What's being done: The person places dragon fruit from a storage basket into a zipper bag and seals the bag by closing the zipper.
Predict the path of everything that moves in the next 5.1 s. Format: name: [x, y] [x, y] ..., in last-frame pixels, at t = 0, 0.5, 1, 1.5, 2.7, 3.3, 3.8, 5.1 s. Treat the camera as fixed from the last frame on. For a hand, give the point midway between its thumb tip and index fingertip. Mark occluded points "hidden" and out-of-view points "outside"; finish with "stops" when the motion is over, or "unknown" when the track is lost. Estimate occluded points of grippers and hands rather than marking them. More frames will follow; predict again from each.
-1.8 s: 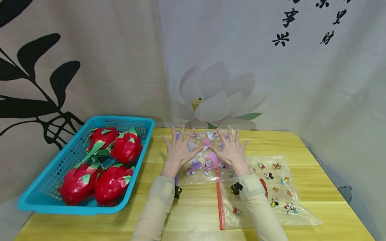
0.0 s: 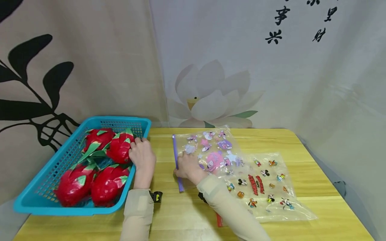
clear zipper bag with purple zip: [207, 156] [207, 156] [208, 155] [212, 148] [209, 148] [210, 151] [210, 152] [207, 149]
left hand: [141, 145] [142, 145] [142, 145] [145, 144] [193, 166] [195, 164] [197, 168] [197, 165]
right hand: [174, 168] [177, 170] [183, 165] [195, 153] [218, 141] [214, 152] [214, 154] [218, 140]

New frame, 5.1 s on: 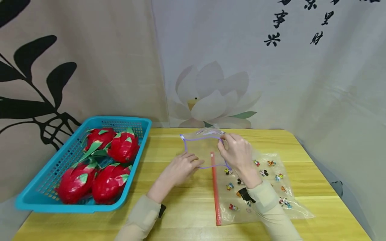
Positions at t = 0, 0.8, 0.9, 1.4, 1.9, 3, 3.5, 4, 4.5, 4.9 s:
red dragon fruit: [124, 147] [124, 147] [124, 147] [126, 147] [125, 147] [140, 137] [162, 149] [180, 162] [187, 165] [192, 163]
left hand: [197, 164] [144, 126] [137, 130] [133, 140] [133, 139] [141, 137] [162, 153] [179, 170] [187, 174] [192, 171]
right hand: [218, 140] [215, 140] [215, 140] [217, 140] [217, 141] [219, 141] [218, 140] [218, 140] [216, 141] [212, 146]

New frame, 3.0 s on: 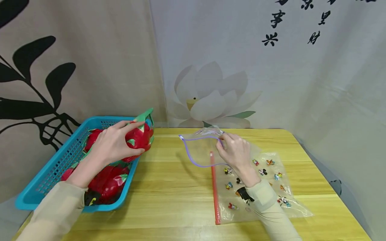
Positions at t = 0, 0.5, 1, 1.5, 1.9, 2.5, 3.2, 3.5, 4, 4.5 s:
clear zipper bag with purple zip: [205, 147] [206, 147] [207, 146] [207, 143] [207, 142] [210, 142] [211, 143] [214, 142] [218, 142] [218, 143]
red dragon fruit: [138, 137] [159, 149] [177, 162] [185, 165] [190, 163] [192, 163] [191, 164] [191, 163] [194, 163] [197, 165]
left hand: [140, 137] [160, 152] [177, 169] [185, 174] [190, 170] [194, 170] [196, 173] [197, 169] [199, 172] [201, 174]
right hand: [217, 140] [217, 139] [217, 139] [215, 141] [210, 146] [206, 148] [202, 148] [201, 150] [200, 149] [204, 150]

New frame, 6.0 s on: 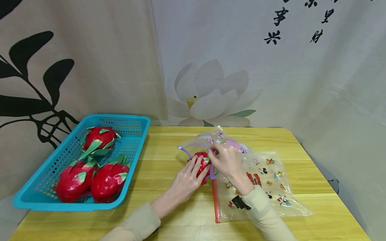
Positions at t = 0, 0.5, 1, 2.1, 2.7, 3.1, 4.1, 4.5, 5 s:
clear zipper bag with purple zip: [215, 143] [212, 144] [212, 143] [210, 143] [206, 144] stops
red dragon fruit: [201, 167] [200, 168] [200, 168] [200, 165] [199, 162] [198, 164] [197, 160] [195, 158] [195, 155]
left hand: [200, 171] [197, 173] [198, 174] [198, 169] [194, 166] [194, 168] [191, 163] [191, 167] [194, 162]

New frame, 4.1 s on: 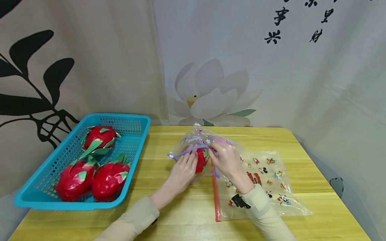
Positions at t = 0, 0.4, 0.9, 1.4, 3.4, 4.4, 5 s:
red dragon fruit: [198, 159] [196, 158] [195, 155] [195, 153] [192, 145] [192, 143] [192, 142]
left hand: [192, 163] [192, 166] [195, 162] [196, 158] [195, 155] [195, 153] [196, 146]

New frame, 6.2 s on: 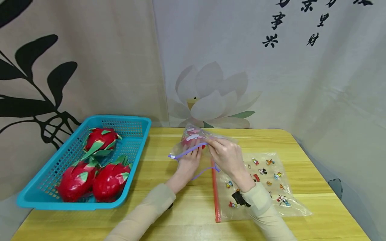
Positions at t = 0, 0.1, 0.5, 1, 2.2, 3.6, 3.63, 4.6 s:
left hand: [195, 150] [195, 149] [193, 150] [191, 147] [196, 155] [115, 136] [114, 136] [108, 142]

